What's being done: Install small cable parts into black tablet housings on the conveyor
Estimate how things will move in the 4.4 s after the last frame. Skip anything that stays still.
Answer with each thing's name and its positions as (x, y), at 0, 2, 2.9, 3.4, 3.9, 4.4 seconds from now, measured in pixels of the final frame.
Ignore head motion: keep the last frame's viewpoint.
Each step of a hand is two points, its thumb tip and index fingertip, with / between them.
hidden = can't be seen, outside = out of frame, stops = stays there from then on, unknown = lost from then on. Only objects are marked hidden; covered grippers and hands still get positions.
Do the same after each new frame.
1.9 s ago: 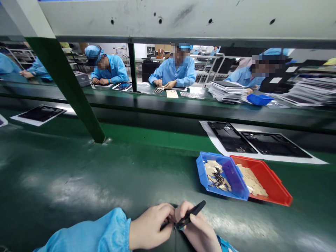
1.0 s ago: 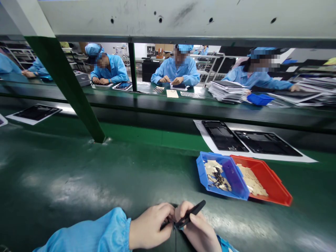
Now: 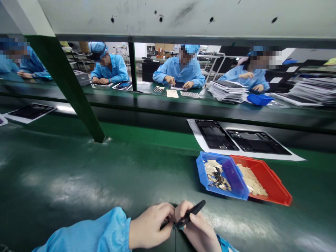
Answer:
black tablet housing on white sheet: (215, 134) hidden (165, 134) (143, 206) (144, 225) (144, 225)
black tweezers: (192, 213) (253, 226) (256, 223) outside outside (151, 175)
thin black cable part: (176, 236) (243, 243) (247, 246) hidden hidden hidden
right hand: (191, 212)/(184, 217) (255, 222)/(243, 224) (258, 217)/(251, 224) (273, 251)/outside outside (149, 168)/(146, 172)

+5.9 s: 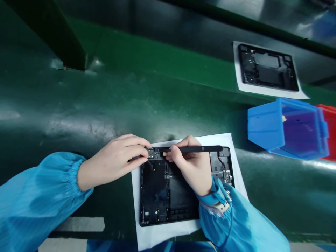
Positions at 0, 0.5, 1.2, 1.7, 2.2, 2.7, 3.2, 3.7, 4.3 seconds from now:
thin black cable part: (150, 161) (151, 162) (151, 162) (151, 162) (151, 162) (152, 162) (152, 163) (152, 162) (158, 161)
left hand: (146, 157)/(146, 158) (146, 156)/(146, 158) (146, 157)/(146, 158) (147, 157)/(147, 158) (147, 157)/(147, 159) (147, 157)/(147, 159) (147, 157)/(147, 159) (148, 158)/(150, 157) (146, 161)/(157, 153)

